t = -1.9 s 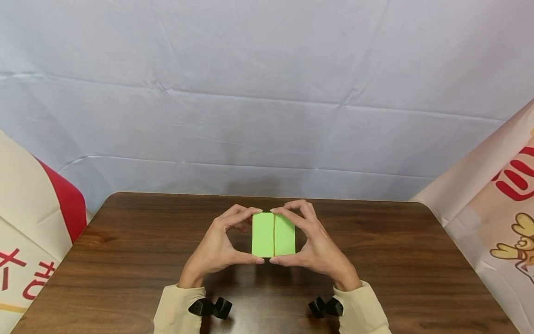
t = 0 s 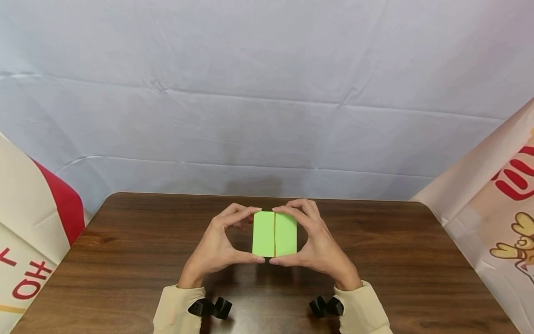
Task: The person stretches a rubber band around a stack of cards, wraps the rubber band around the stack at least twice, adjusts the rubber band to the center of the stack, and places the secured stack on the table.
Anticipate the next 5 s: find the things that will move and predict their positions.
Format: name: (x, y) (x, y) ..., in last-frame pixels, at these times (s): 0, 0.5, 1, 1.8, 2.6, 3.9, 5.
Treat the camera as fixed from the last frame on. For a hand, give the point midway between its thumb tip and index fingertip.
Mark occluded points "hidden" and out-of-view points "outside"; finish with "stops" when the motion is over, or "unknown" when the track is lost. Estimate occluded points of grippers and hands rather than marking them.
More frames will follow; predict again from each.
stack of green cards: (275, 234) (275, 235) (275, 235) (276, 236) (274, 236) (270, 235) (266, 245)
yellow rubber band: (275, 234) (275, 235) (275, 235) (276, 236) (275, 236) (271, 235) (266, 245)
left hand: (269, 234) (269, 235) (270, 236) (271, 236) (270, 235) (265, 236) (263, 245)

